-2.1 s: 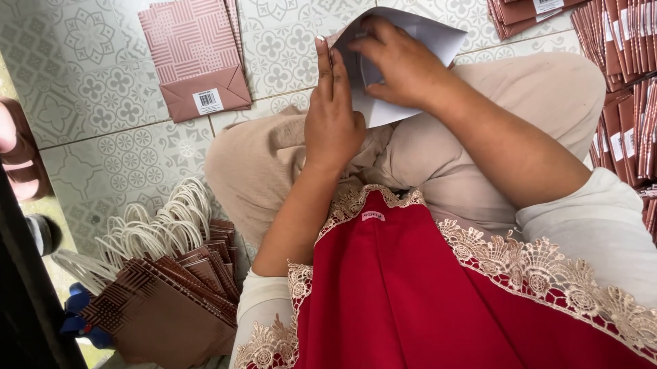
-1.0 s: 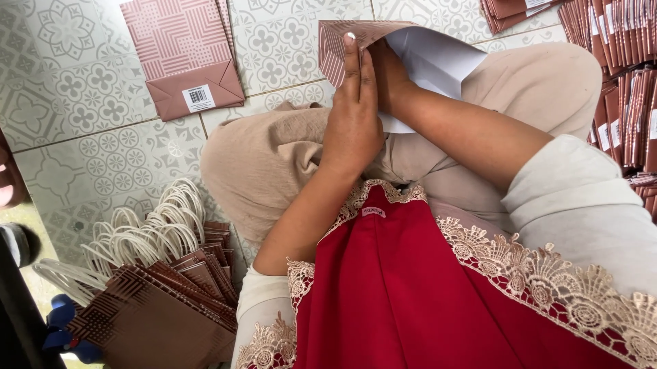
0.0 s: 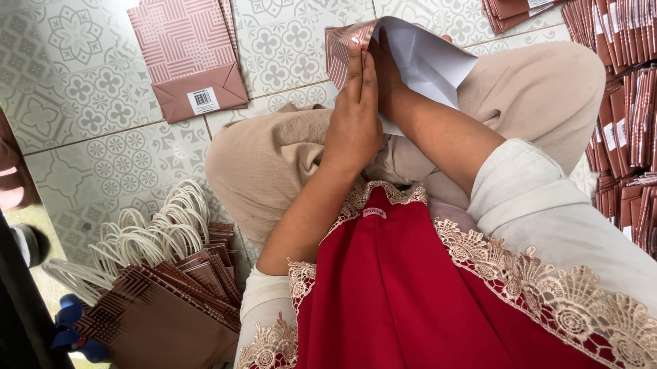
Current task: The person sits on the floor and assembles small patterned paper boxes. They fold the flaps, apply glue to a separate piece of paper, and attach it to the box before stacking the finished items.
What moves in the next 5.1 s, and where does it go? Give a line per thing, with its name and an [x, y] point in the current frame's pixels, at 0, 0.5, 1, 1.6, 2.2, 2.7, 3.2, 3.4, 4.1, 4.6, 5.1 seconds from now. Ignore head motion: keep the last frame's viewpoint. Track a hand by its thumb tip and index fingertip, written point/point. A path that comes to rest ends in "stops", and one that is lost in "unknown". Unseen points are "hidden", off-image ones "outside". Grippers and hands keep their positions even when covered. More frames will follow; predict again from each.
pink patterned paper bag: [396, 67] [394, 64] [391, 61] [385, 63] [380, 69] [380, 68] [380, 67] [380, 68] [384, 67] [395, 75] [388, 75]
left hand: [360, 116]/[368, 55] [360, 116]/[364, 54] [355, 116]/[359, 55] [351, 117]/[359, 58] [348, 120]/[354, 62] [348, 121]/[356, 62] [352, 122]/[359, 61] [352, 122]/[359, 61] [351, 119]/[359, 61] [357, 123]/[363, 61] [353, 121]/[357, 59]
right hand: [350, 70]/[352, 42] [349, 76]/[349, 46] [342, 77]/[335, 43] [353, 67]/[349, 48] [350, 67]/[342, 52] [347, 63]/[344, 50] [351, 64]/[346, 51] [352, 66]/[347, 53] [332, 83]/[337, 55] [377, 63]/[378, 55] [344, 73]/[347, 72]

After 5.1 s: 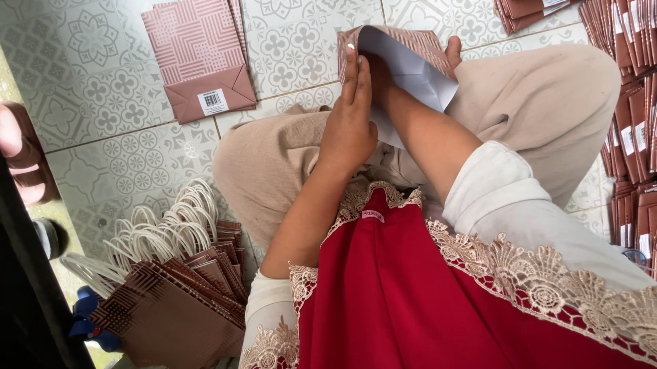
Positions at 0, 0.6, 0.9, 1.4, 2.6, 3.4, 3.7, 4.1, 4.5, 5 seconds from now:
pink patterned paper bag: [396, 76] [413, 73] [400, 76] [406, 69] [384, 21] [364, 26] [364, 14] [364, 6] [367, 12] [360, 21]
left hand: [359, 123]/[364, 61] [359, 124]/[369, 61] [358, 125]/[365, 61] [354, 123]/[361, 60] [351, 65]/[312, 31] [350, 58]/[315, 39] [335, 59]/[314, 37] [339, 52]/[318, 30] [339, 86]/[347, 78] [339, 66]/[341, 63]
right hand: [352, 73]/[356, 72] [408, 41]/[412, 38] [379, 53]/[392, 52] [369, 48]/[375, 56] [428, 51]/[446, 15] [416, 37]/[422, 6] [413, 25]/outside [416, 21]/outside [411, 63]/[401, 54] [398, 47]/[391, 41]

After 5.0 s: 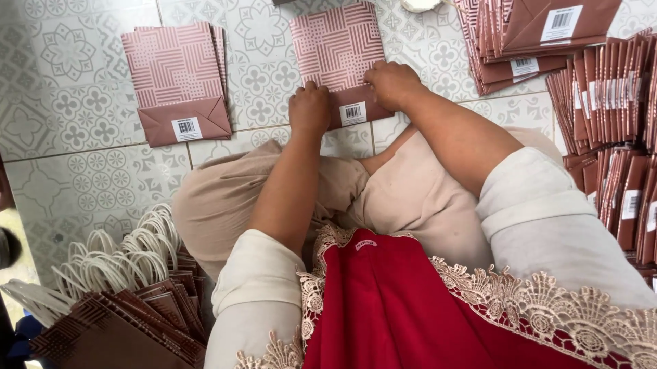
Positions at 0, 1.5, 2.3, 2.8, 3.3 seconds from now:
pink patterned paper bag: [342, 65] [317, 63] [333, 60] [333, 63] [329, 58]
left hand: [318, 103]/[320, 101] [328, 105]/[334, 95] [325, 102]/[332, 71] [352, 128]/[337, 82] [357, 143]/[336, 84]
right hand: [376, 94]/[370, 87] [369, 94]/[364, 63] [371, 93]/[372, 85] [365, 92]/[372, 54] [340, 130]/[343, 84]

